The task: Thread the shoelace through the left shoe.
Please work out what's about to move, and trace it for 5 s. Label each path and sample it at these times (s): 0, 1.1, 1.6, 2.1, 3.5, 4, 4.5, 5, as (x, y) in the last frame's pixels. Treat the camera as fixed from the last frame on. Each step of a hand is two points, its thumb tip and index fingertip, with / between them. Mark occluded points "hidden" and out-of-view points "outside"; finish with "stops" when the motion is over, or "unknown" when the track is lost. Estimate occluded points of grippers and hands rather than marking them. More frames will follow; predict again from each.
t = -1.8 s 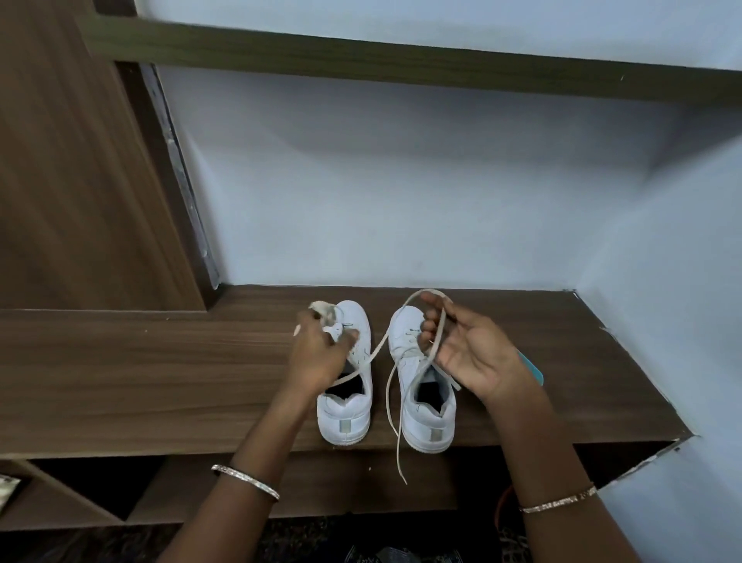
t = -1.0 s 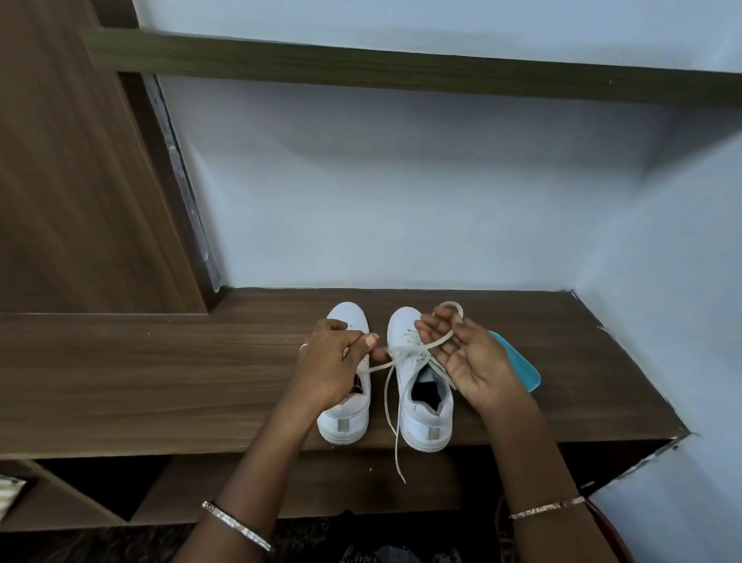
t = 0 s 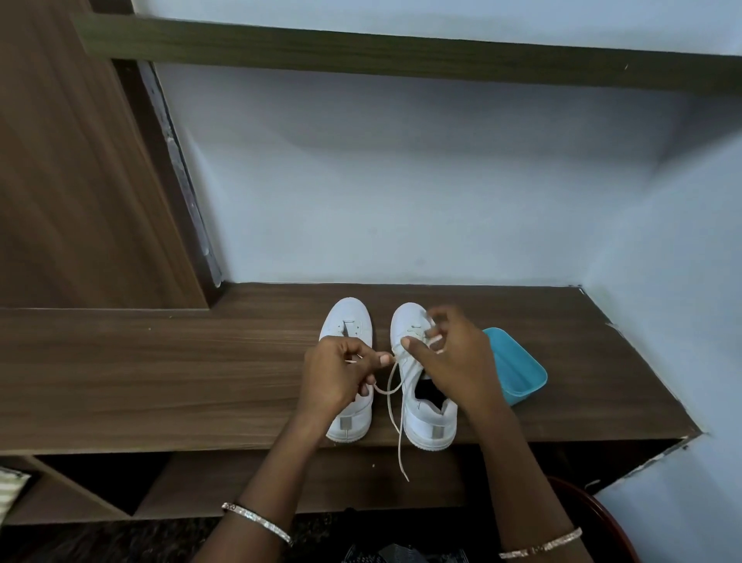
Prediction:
off-white shoelace: (383, 374) (350, 359) (345, 358) (342, 357) (330, 325) (342, 327) (347, 305) (367, 315)
left hand: (386, 355)/(380, 366) (352, 326)/(335, 328) (331, 327)/(332, 334) (329, 326)/(332, 333) (294, 258)/(303, 260) (365, 289)/(364, 293) (285, 297)/(286, 301) (352, 293)/(365, 276)
right hand: (407, 337)/(427, 323) (361, 316)/(359, 315) (353, 321)/(349, 322) (348, 324)/(345, 329) (381, 286)/(384, 285) (369, 274)/(365, 275) (434, 303)/(429, 300) (399, 296)/(397, 290)

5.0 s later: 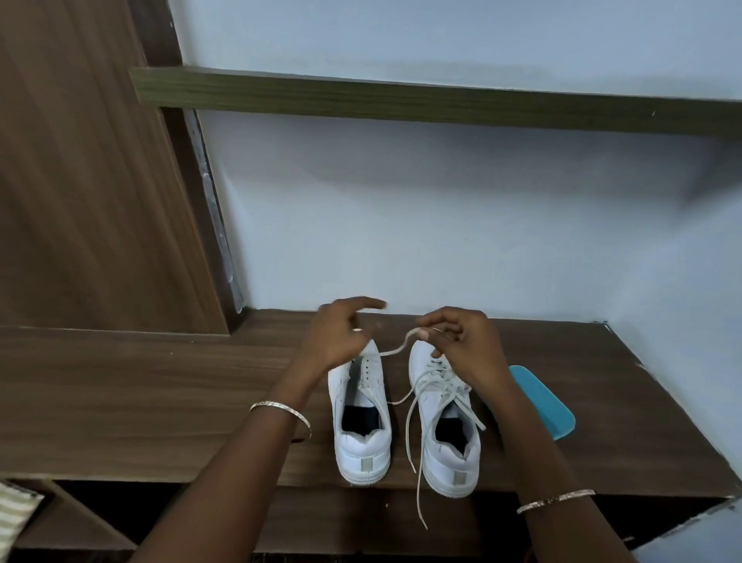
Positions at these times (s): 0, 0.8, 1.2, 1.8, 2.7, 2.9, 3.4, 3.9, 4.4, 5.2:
off-white shoelace: (388, 352) (368, 333) (397, 343) (376, 334) (387, 353) (389, 346) (389, 342) (366, 344) (358, 342) (347, 362)
left hand: (374, 329)/(387, 311) (323, 322)/(325, 348) (391, 342)/(391, 331) (349, 330)/(344, 343) (396, 350)/(398, 354) (380, 344)/(384, 357) (373, 339)/(376, 348) (327, 332)/(337, 333) (307, 327)/(314, 325) (341, 323)/(344, 325)
right hand: (422, 333)/(420, 327) (442, 337)/(441, 332) (413, 338)/(410, 331) (420, 342)/(425, 332) (402, 350)/(398, 341) (408, 352)/(409, 340) (422, 358)/(425, 355) (413, 349)/(412, 349) (451, 353)/(441, 342) (392, 364)/(390, 362)

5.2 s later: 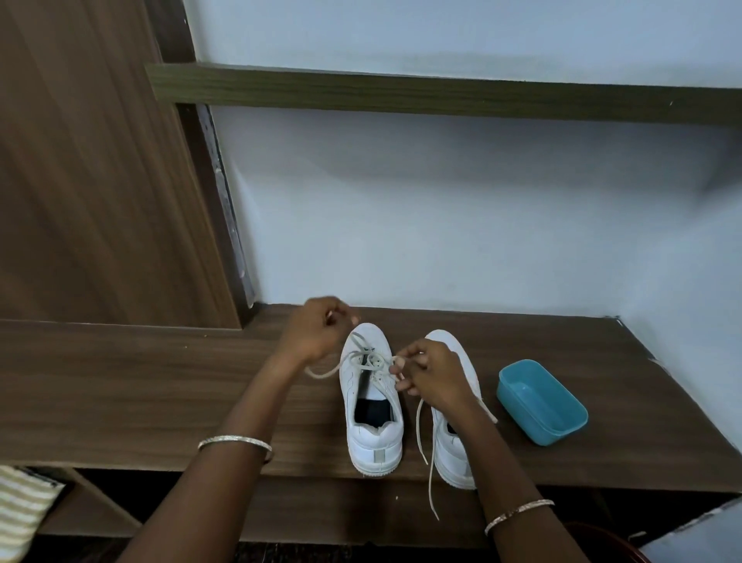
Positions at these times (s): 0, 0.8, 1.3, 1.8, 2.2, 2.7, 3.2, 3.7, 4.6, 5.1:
off-white shoelace: (359, 355) (360, 358) (357, 344) (343, 349) (343, 359) (330, 367) (344, 379) (376, 353) (321, 390) (317, 390)
left hand: (354, 316)/(357, 319) (350, 348)/(346, 356) (315, 266)/(323, 273) (348, 327)/(362, 299) (350, 321)/(359, 336) (329, 310)/(333, 312) (360, 329)/(357, 335) (367, 342)/(365, 348) (377, 348)/(376, 351) (375, 352)/(378, 352)
right hand: (404, 357)/(402, 355) (372, 359)/(375, 362) (411, 325)/(404, 318) (359, 323)/(366, 322) (371, 328)/(375, 323) (372, 353)/(374, 348) (386, 346)/(391, 350) (386, 354)/(385, 354) stops

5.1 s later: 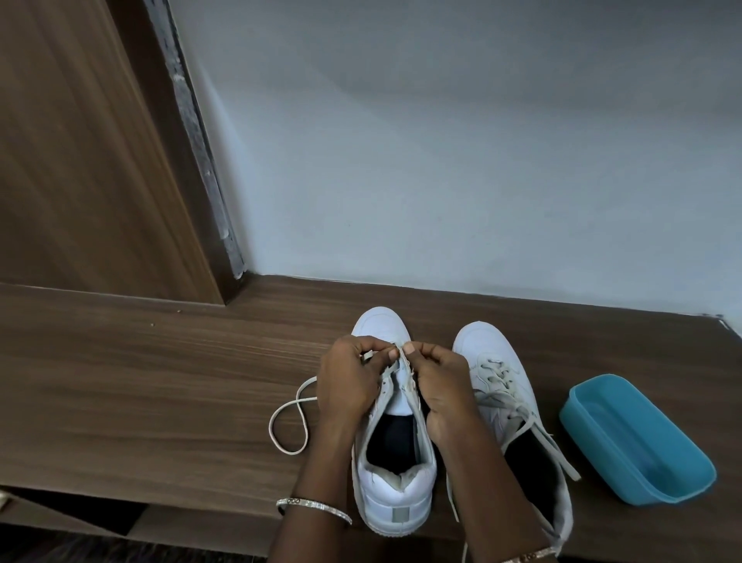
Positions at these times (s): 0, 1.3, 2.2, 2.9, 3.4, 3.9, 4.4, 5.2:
off-white shoelace: (311, 398) (367, 365) (367, 336) (392, 349) (401, 350) (432, 356) (428, 353) (426, 352)
white sneaker, left foot: (392, 423) (390, 424) (390, 424) (395, 429) (402, 434) (400, 433) stops
left hand: (393, 350)/(397, 351) (333, 356)/(338, 364) (324, 288)/(334, 299) (325, 286)/(334, 297) (337, 288)/(346, 297) (398, 348)/(404, 339) (389, 340)/(380, 343) (386, 343)/(378, 345)
right hand: (405, 348)/(400, 350) (436, 325)/(421, 337) (410, 353)/(418, 363) (515, 266)/(516, 286) (485, 280)/(484, 308) (450, 353)/(457, 363) (441, 352)/(438, 353) (463, 351)/(457, 362)

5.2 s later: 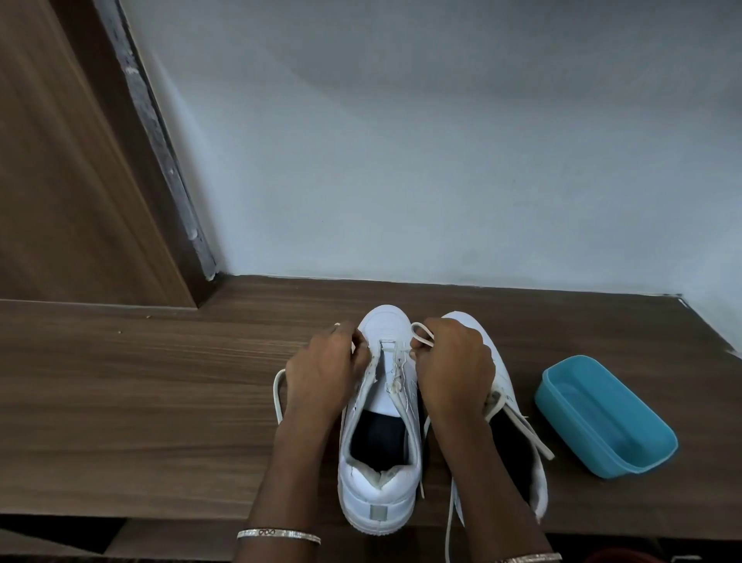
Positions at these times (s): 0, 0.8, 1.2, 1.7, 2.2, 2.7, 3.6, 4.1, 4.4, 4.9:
off-white shoelace: (403, 344) (401, 345) (405, 343) (400, 345) (377, 351) (397, 371) (397, 293) (348, 151) (316, 136) (367, 296)
left hand: (363, 337)/(355, 340) (363, 341)/(365, 334) (364, 336)/(359, 338) (363, 338)/(358, 341) (312, 308)/(307, 299) (369, 320)/(377, 327) (437, 64)/(481, 89) outside unknown
right hand: (439, 341)/(433, 352) (416, 345)/(414, 354) (417, 342)/(412, 340) (406, 343)/(417, 344) (442, 336)/(448, 290) (426, 318)/(445, 324) (424, 156)/(370, 180) (423, 291)/(404, 338) (415, 329)/(408, 358) (398, 256)/(380, 256)

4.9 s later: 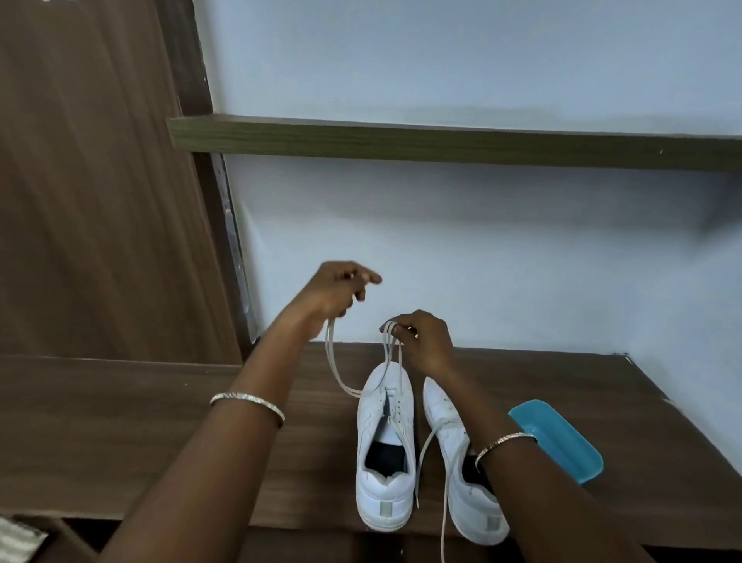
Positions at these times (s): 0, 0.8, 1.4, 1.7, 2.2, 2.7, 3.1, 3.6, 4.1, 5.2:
off-white shoelace: (377, 354) (378, 392) (376, 395) (376, 391) (391, 403) (391, 395) (389, 392) (391, 395) (351, 396) (375, 401)
left hand: (362, 275)/(378, 282) (401, 315)/(402, 320) (395, 329)/(395, 329) (376, 320)/(375, 319) (343, 376)/(367, 378) (397, 408)/(382, 394) (358, 384)/(365, 388) (388, 384)/(380, 400) (321, 380)/(313, 379) (366, 398)/(368, 418)
right hand: (396, 327)/(384, 327) (385, 347)/(390, 328) (378, 349)/(384, 338) (399, 338)/(400, 338) (466, 342)/(466, 323) (407, 393)/(400, 386) (391, 394)/(384, 379) (380, 396)/(381, 392) (404, 385)/(401, 374) (389, 394)/(386, 400)

